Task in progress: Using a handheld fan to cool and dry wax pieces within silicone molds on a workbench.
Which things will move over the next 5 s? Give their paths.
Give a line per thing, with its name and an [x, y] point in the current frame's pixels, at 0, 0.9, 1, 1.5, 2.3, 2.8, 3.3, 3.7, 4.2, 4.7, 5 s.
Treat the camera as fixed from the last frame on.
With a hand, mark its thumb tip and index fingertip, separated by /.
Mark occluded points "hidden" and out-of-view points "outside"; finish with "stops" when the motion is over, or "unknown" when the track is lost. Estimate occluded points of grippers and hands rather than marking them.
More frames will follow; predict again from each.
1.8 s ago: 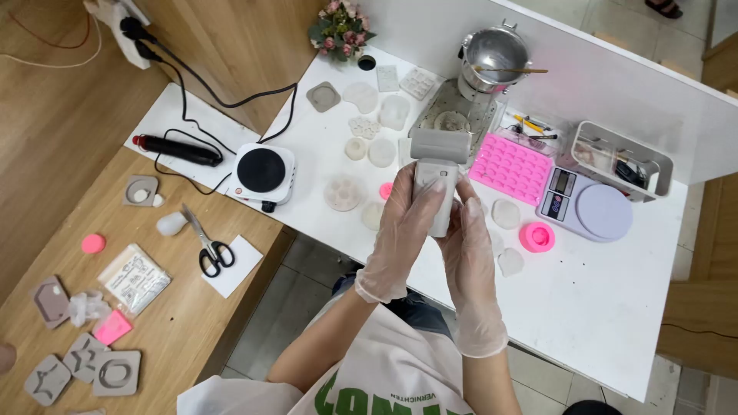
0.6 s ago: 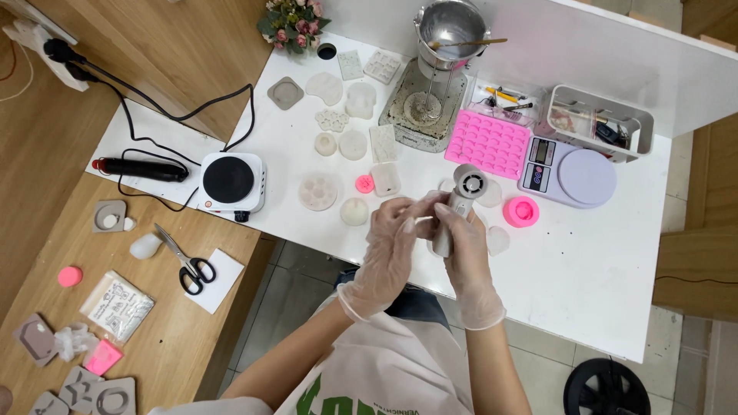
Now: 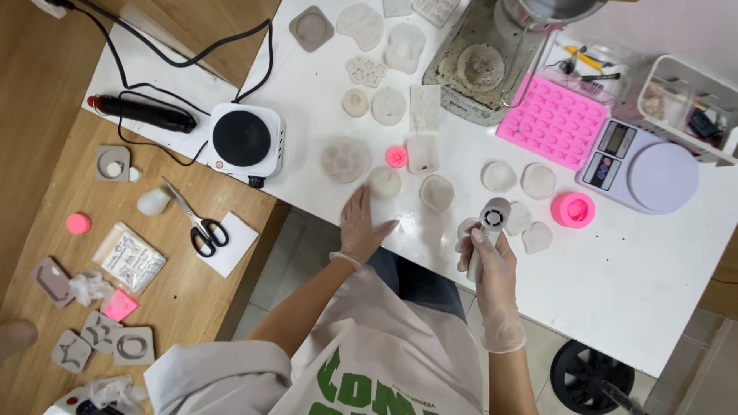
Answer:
grey handheld fan: [488, 231] [454, 254] [440, 258] [425, 242] [415, 224] [436, 226] [419, 222] [423, 222] [427, 230] [422, 222] [414, 224]
round translucent silicone mold with wax: [384, 182] [395, 191] [395, 189] [390, 186] [390, 188] [392, 191] [392, 194] [395, 198] stops
left hand: [398, 222]/[369, 187] [414, 237]/[402, 192] [413, 236]/[400, 191] [408, 238]/[404, 190] [408, 236]/[398, 184] stops
right hand: [477, 230]/[468, 229] [434, 257]/[449, 248] [423, 261]/[432, 253] [407, 254]/[418, 241] [399, 238]/[421, 205] [416, 235]/[430, 225] [404, 225]/[418, 222] [404, 229]/[411, 227] [413, 231]/[415, 235] [403, 230]/[415, 228] [399, 224]/[416, 222]

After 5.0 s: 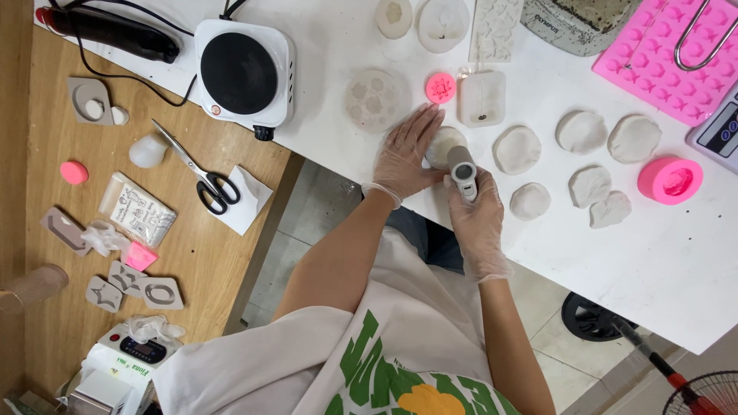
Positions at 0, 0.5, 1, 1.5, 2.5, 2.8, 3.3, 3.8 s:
grey handheld fan: [464, 174] [475, 178] [488, 193] [504, 235] [522, 320] [514, 336] outside hidden
round translucent silicone mold with wax: [445, 146] [447, 147] [449, 146] [450, 152] [450, 170] stops
left hand: [453, 173]/[443, 111] [455, 173]/[443, 111] [458, 183]/[449, 111] [430, 126]/[474, 94] [482, 247]/[587, 160] [490, 313]/[607, 211] [481, 353]/[716, 283] [649, 235]/[692, 231]
right hand: [444, 175]/[465, 169] [452, 175]/[466, 176] [467, 180]/[483, 167] [547, 221]/[473, 217] [621, 281]/[506, 300] [620, 335]/[535, 279] outside [667, 327]/[721, 351]

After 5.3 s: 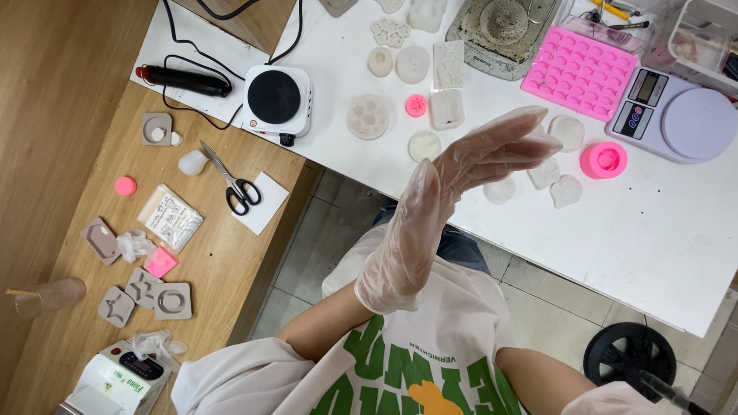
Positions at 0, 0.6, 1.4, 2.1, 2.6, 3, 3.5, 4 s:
grey handheld fan: hidden hidden [561, 226] [551, 224] [531, 222] [511, 224] [510, 228] [504, 228]
left hand: [433, 172]/[537, 121] [424, 159]/[530, 119] [435, 135]/[517, 111] [435, 137]/[514, 111] [407, 136]/[497, 94] [396, 136]/[492, 86] stops

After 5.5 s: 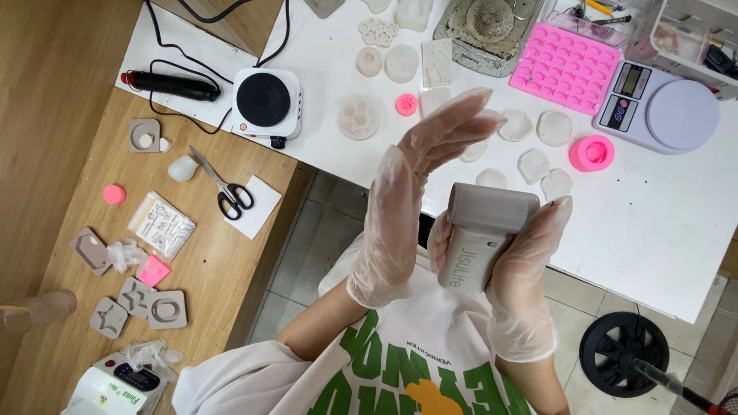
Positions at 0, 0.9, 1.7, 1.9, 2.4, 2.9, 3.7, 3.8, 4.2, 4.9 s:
grey handheld fan: [481, 234] [491, 236] [478, 236] [477, 236] [474, 232] [462, 221] [438, 187] stops
left hand: [397, 154]/[484, 103] [394, 144]/[471, 93] [402, 145]/[479, 98] [401, 142]/[479, 98] [398, 139]/[476, 100] [413, 139]/[436, 126] [422, 203]/[406, 158] stops
right hand: [574, 207]/[459, 204] [584, 193]/[462, 203] [569, 193]/[448, 203] [568, 190]/[451, 206] [566, 189]/[446, 201] [469, 192]/[439, 212] [425, 193]/[440, 190] [419, 188]/[435, 189] [415, 194]/[431, 192] [420, 190]/[435, 190]

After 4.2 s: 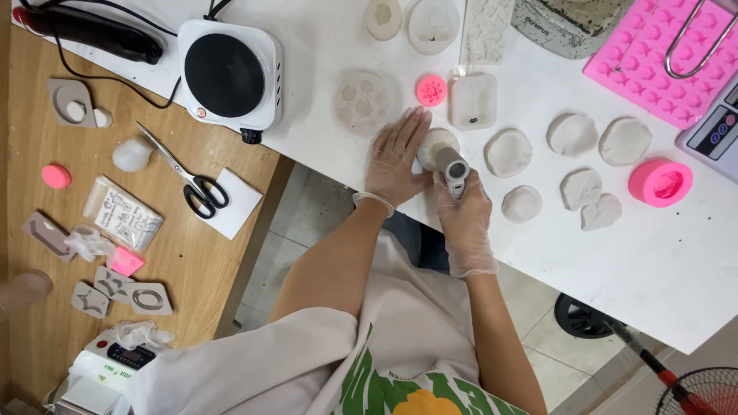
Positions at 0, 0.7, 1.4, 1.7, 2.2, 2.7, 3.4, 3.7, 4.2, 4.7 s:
grey handheld fan: [453, 171] [459, 169] [475, 186] [487, 203] [481, 212] [480, 211] [522, 225] [518, 237] [538, 260] [549, 275]
round translucent silicone mold with wax: [437, 148] [439, 143] [441, 138] [436, 139] [440, 135] [439, 136] [450, 143] [473, 147] [490, 171] [488, 173]
left hand: [434, 171]/[429, 114] [441, 170]/[430, 111] [441, 165]/[448, 125] [444, 162]/[448, 127] [442, 157]/[448, 127] [445, 158]/[449, 125] [457, 149]/[451, 130] [483, 159]/[472, 134] [501, 168]/[495, 150] [495, 177]/[495, 163]
right hand: [434, 174]/[454, 168] [441, 171]/[459, 167] [457, 194]/[475, 183] [469, 204]/[485, 199] [463, 213]/[476, 210] [462, 213]/[476, 207] [493, 223]/[488, 231] [485, 241]/[482, 246] [506, 261]/[504, 265] [518, 275]/[518, 277]

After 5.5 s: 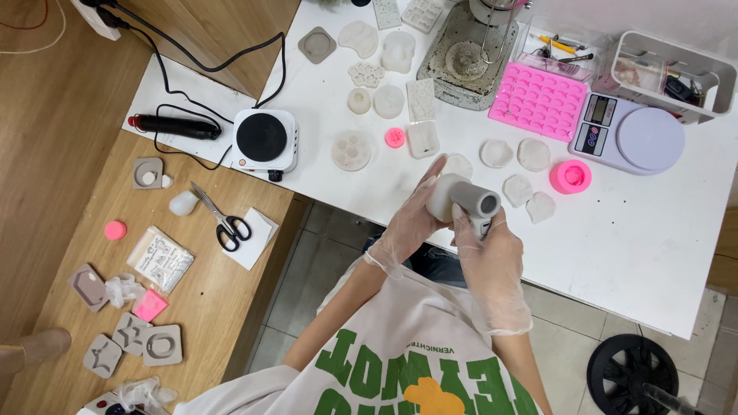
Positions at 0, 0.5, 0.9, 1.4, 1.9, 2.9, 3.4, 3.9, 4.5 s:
grey handheld fan: [475, 206] [468, 203] [460, 204] [468, 193] [476, 172] [630, 154] [493, 144] [510, 140] [493, 161]
round translucent silicone mold with wax: [446, 197] [445, 197] [442, 190] [425, 184] [432, 139] [394, 98] [445, 132] [448, 122] [432, 121]
left hand: [433, 177]/[447, 157] [431, 176]/[460, 164] [425, 165]/[454, 160] [410, 152]/[428, 153] [416, 104]/[456, 108] [360, 74]/[411, 63] [421, 100]/[460, 121] [421, 90]/[468, 94] [403, 91]/[456, 98]
right hand: [457, 213]/[468, 226] [453, 207]/[471, 223] [442, 210]/[463, 217] [451, 201]/[467, 205] [458, 183]/[473, 183] [645, 141]/[651, 122] [479, 167]/[491, 137] [490, 175]/[512, 133] [480, 186]/[510, 153]

